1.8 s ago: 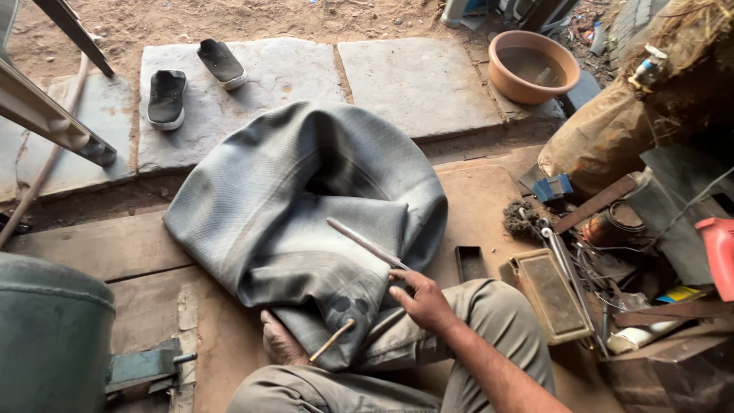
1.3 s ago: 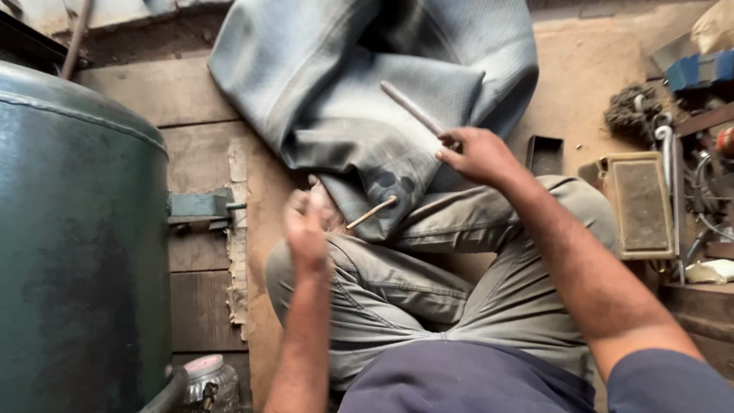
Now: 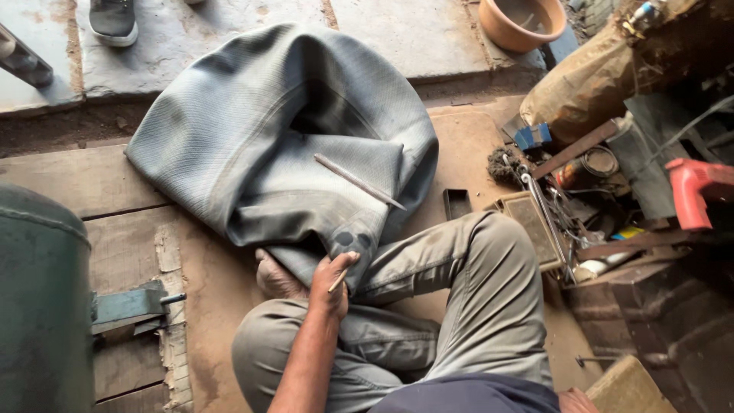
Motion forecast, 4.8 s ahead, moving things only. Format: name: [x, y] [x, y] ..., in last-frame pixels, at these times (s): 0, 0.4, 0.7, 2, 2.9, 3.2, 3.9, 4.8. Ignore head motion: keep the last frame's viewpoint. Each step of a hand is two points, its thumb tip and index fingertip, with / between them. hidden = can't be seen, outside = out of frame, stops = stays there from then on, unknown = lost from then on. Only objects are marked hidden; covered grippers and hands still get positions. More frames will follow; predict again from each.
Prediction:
gray rubber inner tube: [292, 155] [288, 150] [282, 167] [310, 174] [302, 180] [298, 169] [295, 180] [295, 182]
long metal rasp file: [359, 181] [359, 181] [359, 181] [341, 200] [418, 239] [378, 243] [350, 205] [375, 255]
thin wooden stick: [338, 280] [339, 265] [330, 275] [338, 316] [317, 304] [325, 289] [331, 288] [341, 287]
left hand: [352, 255]/[355, 247] [338, 253]/[341, 253] [343, 274]/[338, 260] [368, 297]/[357, 278] [354, 288]/[340, 266] [359, 271]/[350, 263] [362, 267]/[354, 255] [366, 267]/[355, 255]
right hand: [538, 373]/[540, 369] [553, 395]/[557, 391] [517, 282]/[525, 276] [352, 217]/[367, 206] [425, 262]/[418, 274] [399, 273]/[389, 252] [375, 240]/[370, 216] [402, 286]/[395, 257]

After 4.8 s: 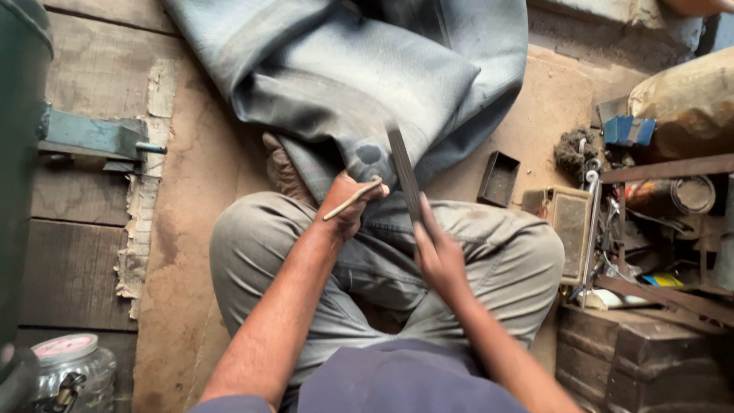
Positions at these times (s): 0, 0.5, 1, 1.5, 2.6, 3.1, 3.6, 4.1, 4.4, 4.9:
long metal rasp file: [408, 184] [415, 209] [418, 205] [415, 177] [417, 148] [410, 119] [396, 121] [398, 153] [419, 176] [409, 148]
right hand: [419, 228]/[425, 195] [426, 247]/[430, 216] [430, 249]/[432, 216] [431, 228]/[433, 197] [429, 191]/[433, 161] [417, 162]/[423, 132] [409, 163]/[415, 132] [410, 199]/[414, 169] [433, 222]/[437, 190] [423, 195]/[426, 162]

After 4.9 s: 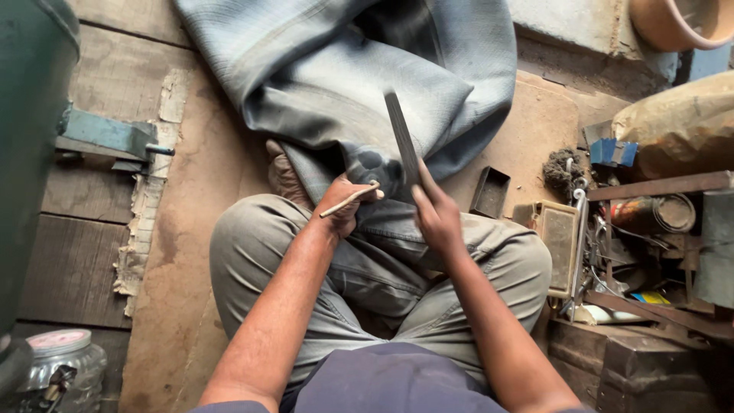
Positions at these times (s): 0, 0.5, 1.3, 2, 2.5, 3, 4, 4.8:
gray rubber inner tube: [346, 63] [347, 65] [344, 65] [350, 64] [353, 61] [353, 59] [358, 64] [360, 48]
long metal rasp file: [405, 147] [398, 126] [405, 206] [399, 178] [413, 215] [414, 203] [398, 123] [405, 202]
thin wooden stick: [349, 201] [351, 198] [350, 198] [351, 196] [349, 198] [345, 195] [334, 198] [332, 197]
left hand: [382, 189]/[380, 176] [381, 189]/[380, 177] [382, 191]/[380, 175] [382, 187]/[383, 180] [384, 189]/[382, 177] [381, 190]/[377, 172] [373, 195]/[374, 175] [374, 192]/[370, 163]
right hand: [417, 191]/[420, 161] [405, 171]/[411, 142] [415, 251]/[420, 219] [408, 224]/[413, 195] [420, 258]/[424, 228] [425, 245]/[429, 215] [404, 164]/[411, 141] [420, 246]/[419, 216]

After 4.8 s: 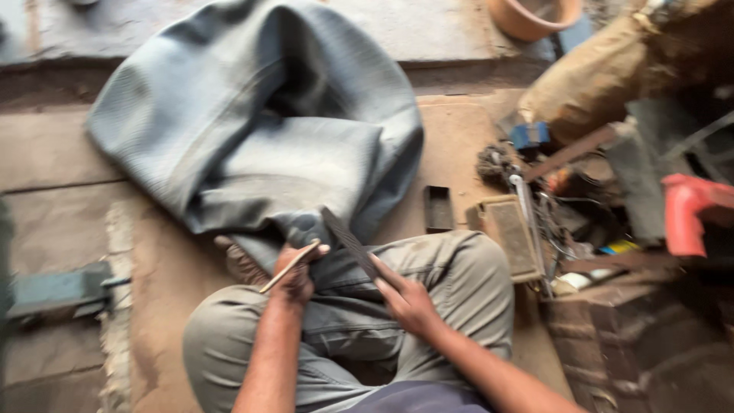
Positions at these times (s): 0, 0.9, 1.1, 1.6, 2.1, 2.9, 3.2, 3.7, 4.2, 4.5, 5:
long metal rasp file: [354, 249] [325, 196] [350, 212] [321, 190] [322, 197] [335, 191] [348, 225] [366, 245] [360, 221] [320, 199] [351, 227]
thin wooden stick: [289, 267] [296, 266] [296, 267] [292, 270] [300, 263] stops
right hand: [381, 283]/[372, 256] [346, 230]/[343, 203] [371, 248]/[368, 221] [342, 221]/[341, 196] [346, 228]/[341, 200] [360, 224]/[355, 199] [373, 263]/[368, 234] [390, 275]/[384, 247] [389, 252]/[383, 226] [344, 228]/[338, 204] [373, 264]/[369, 237]

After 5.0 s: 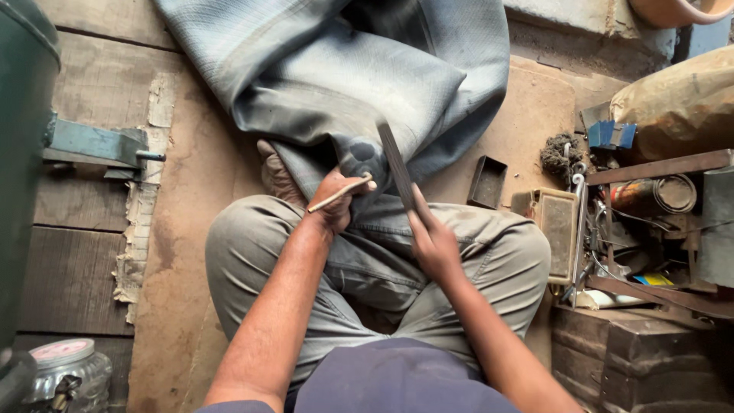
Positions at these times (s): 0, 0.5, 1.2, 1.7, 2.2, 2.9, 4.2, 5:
long metal rasp file: [400, 174] [412, 203] [401, 177] [408, 204] [408, 185] [399, 201] [390, 168] [400, 125]
right hand: [412, 218]/[415, 190] [425, 242]/[428, 213] [409, 225]/[415, 194] [418, 245]/[423, 214] [419, 230]/[424, 201] [412, 246]/[414, 215] [405, 214]/[408, 185] [403, 167]/[410, 139]

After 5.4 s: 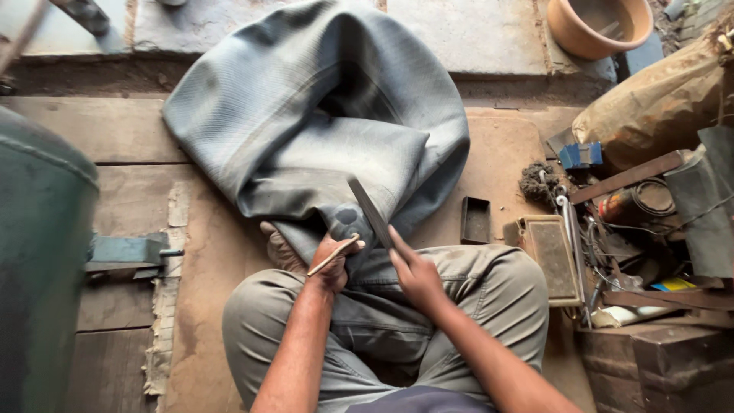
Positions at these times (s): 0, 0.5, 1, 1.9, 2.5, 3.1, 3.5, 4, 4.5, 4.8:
long metal rasp file: [374, 218] [393, 240] [397, 225] [351, 199] [350, 202] [351, 207] [385, 246] [369, 209] [341, 192] [368, 236]
left hand: [363, 246]/[358, 218] [362, 241]/[353, 211] [359, 241]/[348, 211] [358, 239]/[356, 223] [358, 237]/[355, 222] [353, 234]/[356, 225] [351, 233]/[351, 217] [349, 232]/[349, 219] [347, 241]/[347, 225] [346, 238]/[348, 223]
right hand: [395, 257]/[394, 230] [412, 277]/[409, 250] [421, 261]/[417, 233] [376, 232]/[372, 206] [376, 236]/[372, 208] [378, 242]/[374, 216] [409, 279]/[404, 250] [396, 242]/[392, 217] [362, 226]/[360, 199] [393, 275]/[390, 247]

